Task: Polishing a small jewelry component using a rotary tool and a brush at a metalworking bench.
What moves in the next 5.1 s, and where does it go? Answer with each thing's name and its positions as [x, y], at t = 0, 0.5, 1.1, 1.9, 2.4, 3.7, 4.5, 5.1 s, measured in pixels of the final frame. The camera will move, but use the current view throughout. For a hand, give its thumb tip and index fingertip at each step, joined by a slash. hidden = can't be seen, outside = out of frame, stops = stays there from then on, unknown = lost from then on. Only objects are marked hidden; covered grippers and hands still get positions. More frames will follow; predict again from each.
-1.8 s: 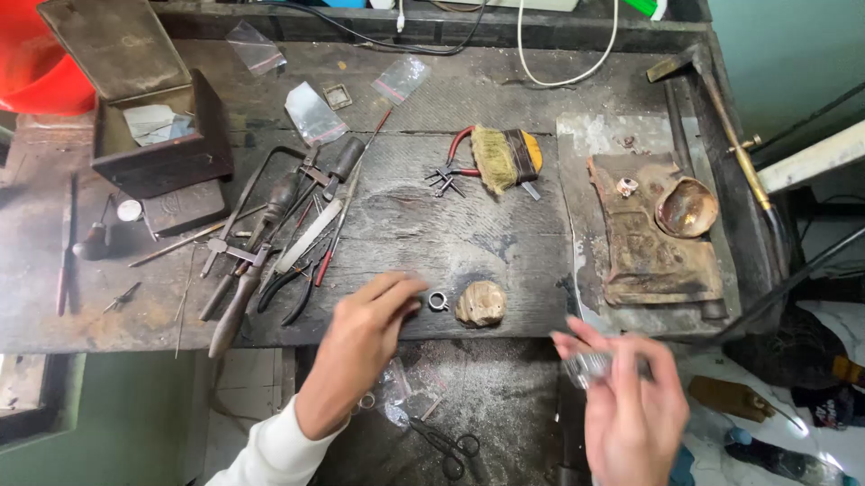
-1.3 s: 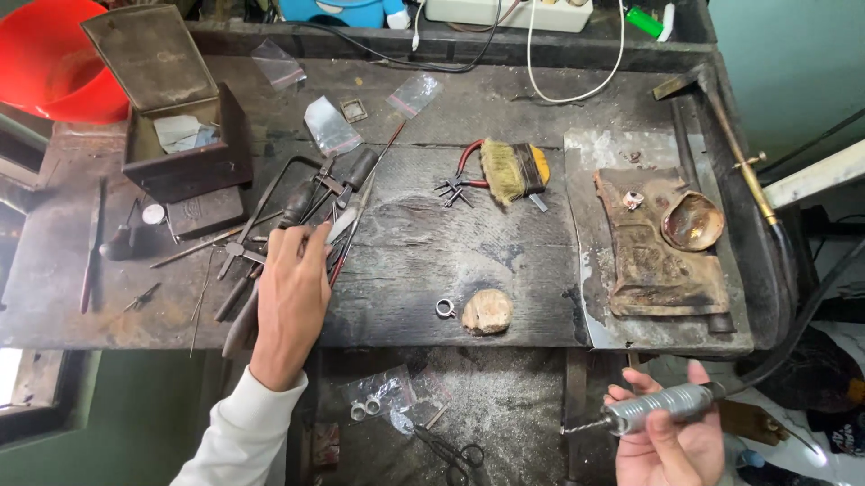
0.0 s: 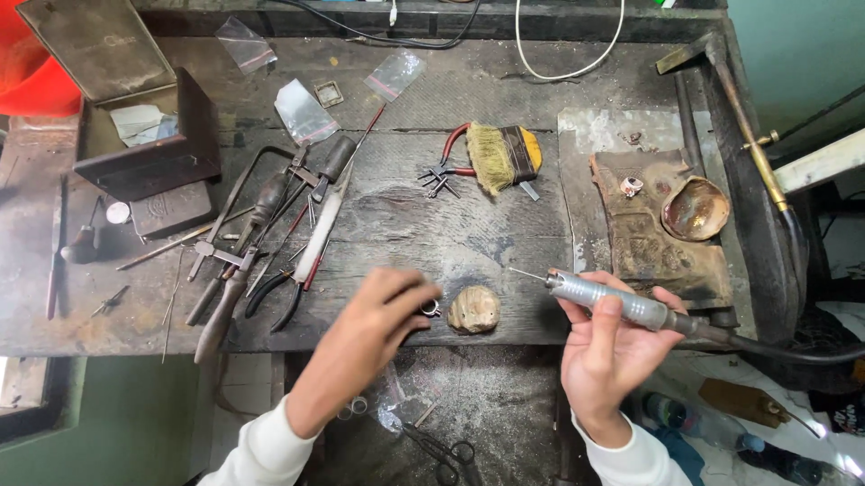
silver rotary tool handpiece: [615, 301] [600, 301] [598, 302] [587, 319] [577, 330] stops
silver ring: [430, 306] [481, 282] [480, 285] [481, 289] stops
left hand: [430, 324]/[440, 286] [475, 283]/[490, 275] [480, 293]/[486, 280] [475, 289]/[475, 293] [478, 290]/[478, 294] [477, 289]/[475, 295] [478, 291]/[468, 297] [477, 290]/[468, 298]
right hand: [607, 298]/[653, 293] [597, 299]/[620, 289] [602, 298]/[623, 291] [562, 315]/[616, 309] [548, 319]/[606, 324] [538, 316]/[602, 321] [525, 315]/[547, 303] [528, 314]/[546, 302]

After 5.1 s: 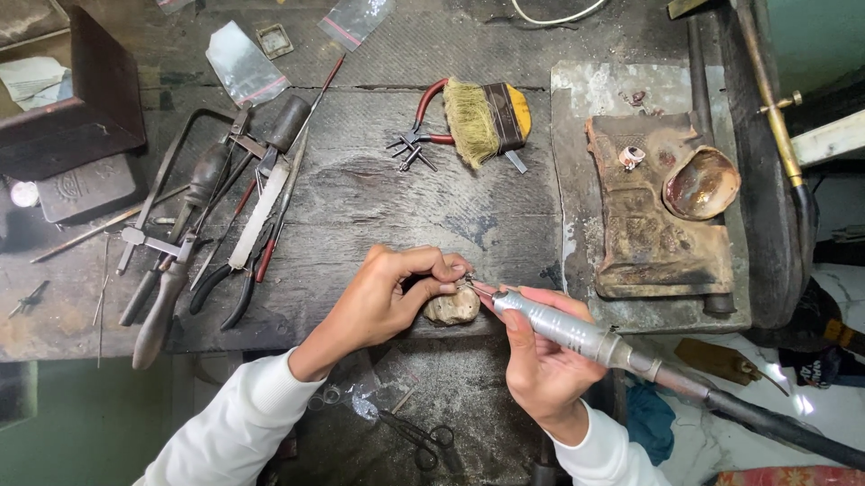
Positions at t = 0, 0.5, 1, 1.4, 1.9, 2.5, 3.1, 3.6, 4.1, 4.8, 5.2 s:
silver rotary tool handpiece: [561, 328] [564, 324] [604, 344] [616, 330] [598, 319] [582, 300] [583, 301] [575, 295] stops
silver ring: [464, 281] [465, 280] [465, 279] [464, 279] [452, 270] stops
left hand: [452, 281]/[442, 290] [453, 282]/[444, 289] [455, 283]/[447, 287] [456, 281]/[442, 286] [450, 283]/[452, 252] [449, 284]/[453, 245] [442, 274]/[453, 257] [446, 281]/[446, 263] stops
right hand: [509, 310]/[530, 295] [504, 305]/[523, 289] [550, 321]/[586, 309] [560, 320]/[631, 313] [548, 313]/[617, 302] [538, 297]/[599, 284] [590, 303]/[606, 291] [581, 294]/[596, 283] [579, 293]/[595, 282] stops

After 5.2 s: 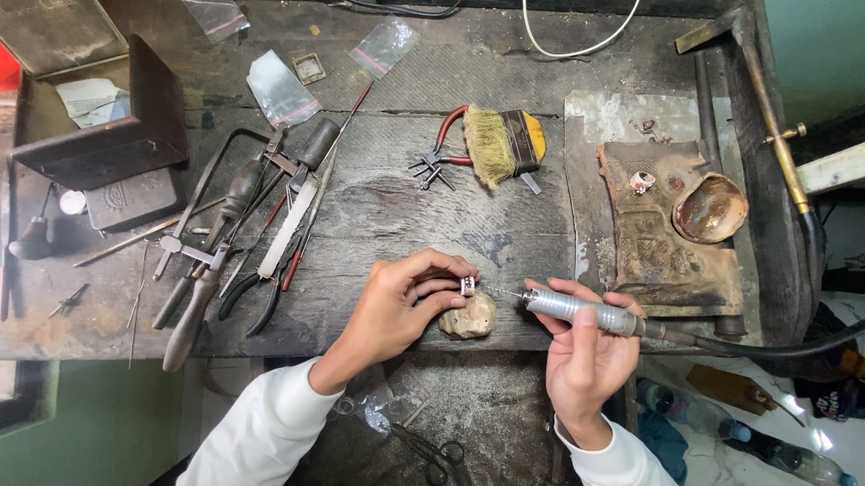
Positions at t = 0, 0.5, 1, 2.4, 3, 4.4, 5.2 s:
silver rotary tool handpiece: [584, 312] [590, 337] [577, 339] [572, 339] [603, 347] [568, 342] [568, 343]
left hand: [464, 297]/[465, 277] [468, 296]/[480, 284] [470, 290]/[462, 298] [471, 290]/[459, 294] [467, 297]/[453, 289] [468, 293]/[453, 299] [469, 294]/[454, 300]
right hand: [587, 310]/[605, 298] [567, 336]/[612, 330] [548, 337]/[602, 335] [524, 326]/[554, 317] [568, 339]/[621, 339] [527, 336]/[552, 321] [519, 330]/[542, 316]

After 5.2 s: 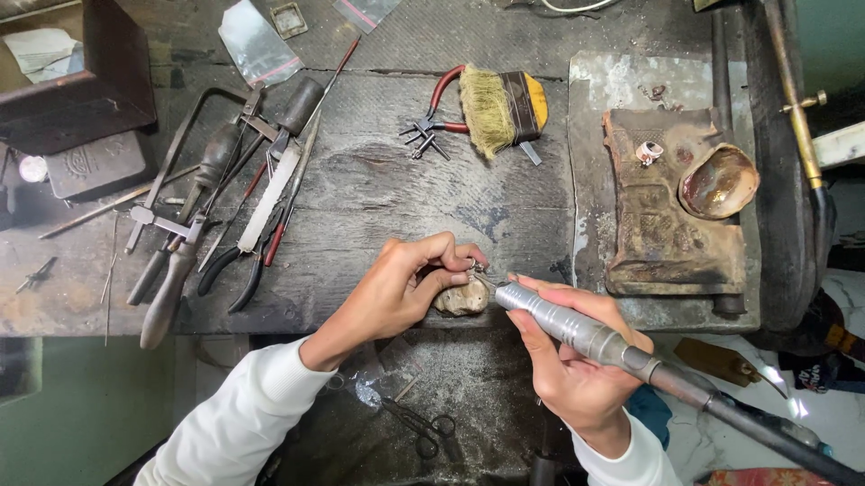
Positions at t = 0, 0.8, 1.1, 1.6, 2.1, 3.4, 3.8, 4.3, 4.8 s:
silver rotary tool handpiece: [565, 324] [618, 334] [608, 314] [591, 308] [592, 312] [572, 317] [567, 309] [567, 313] [593, 325]
silver ring: [474, 269] [476, 268] [463, 262] [460, 263] [449, 250] [473, 269] stops
left hand: [462, 271]/[445, 277] [465, 273]/[450, 277] [460, 274]/[451, 254] [459, 277]/[446, 255] [443, 261]/[454, 230] [465, 272]/[452, 276] stops
right hand: [514, 310]/[539, 295] [580, 320]/[610, 310] [578, 307]/[629, 304] [566, 304]/[617, 299] [568, 311]/[618, 300] [559, 315]/[597, 310] [534, 305]/[569, 292] [523, 306]/[552, 288] [563, 315]/[594, 308]

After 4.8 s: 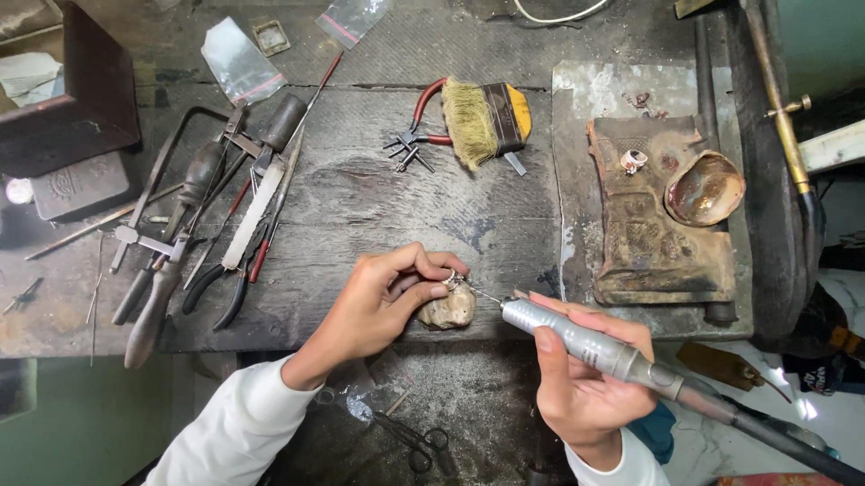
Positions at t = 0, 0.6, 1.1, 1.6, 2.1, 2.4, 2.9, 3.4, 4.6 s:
silver rotary tool handpiece: [573, 339] [559, 334] [552, 336] [553, 330] [552, 330] [555, 333] [651, 268] [658, 240] [658, 240]
silver ring: [454, 279] [455, 283] [459, 285] [462, 282] [462, 282] [462, 282] [445, 276] [440, 297] [404, 363]
yellow-handled bristle brush: [487, 121] [487, 121] [487, 121] [487, 121] [487, 121] [487, 121] [487, 121] [487, 121] [486, 202]
left hand: [445, 285]/[430, 292] [446, 291]/[451, 276] [448, 288]/[448, 292] [448, 286]/[450, 293] [448, 285]/[448, 294] [450, 286]/[452, 290] [445, 293]/[437, 260] [439, 317]/[441, 273] [419, 379]/[429, 356]
right hand: [544, 328]/[575, 320] [532, 326]/[569, 321] [515, 327]/[555, 319] [505, 324]/[542, 308] [505, 322]/[537, 306] [504, 323]/[534, 307] [652, 267]/[646, 257] [723, 285]/[716, 288] [498, 215]/[515, 172]

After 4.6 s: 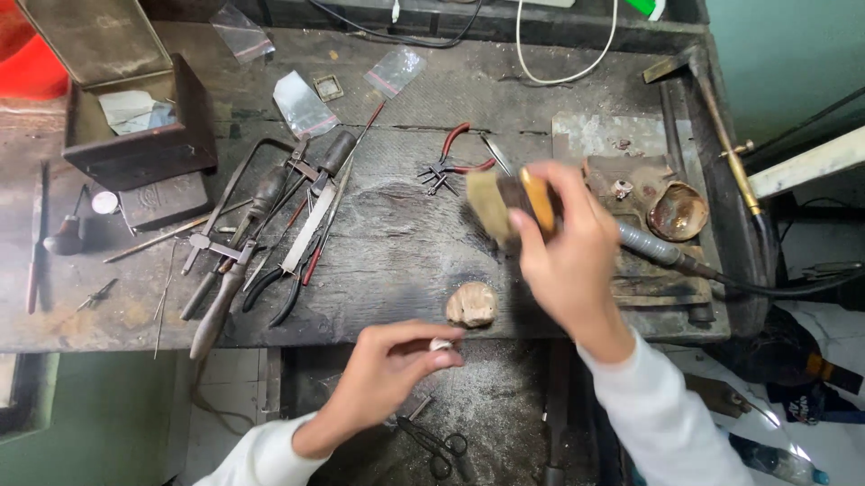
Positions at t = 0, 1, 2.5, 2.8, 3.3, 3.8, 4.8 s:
silver ring: [441, 346] [402, 405] [407, 401] [390, 405] [392, 406] [388, 404] [424, 395]
yellow-handled bristle brush: [510, 204] [517, 255] [601, 350] [674, 319] [630, 315] [567, 300] [496, 356]
left hand: [455, 358]/[462, 340] [424, 423]/[399, 405] [407, 413]/[410, 392] [397, 415]/[375, 406] [402, 416]/[389, 405] [398, 412]/[380, 404] [438, 417]/[429, 378]
right hand: [519, 214]/[532, 178] [520, 265]/[512, 258] [636, 375]/[636, 357] [679, 343]/[671, 311] [633, 341]/[624, 318] [582, 322]/[582, 302] [525, 384]/[516, 380]

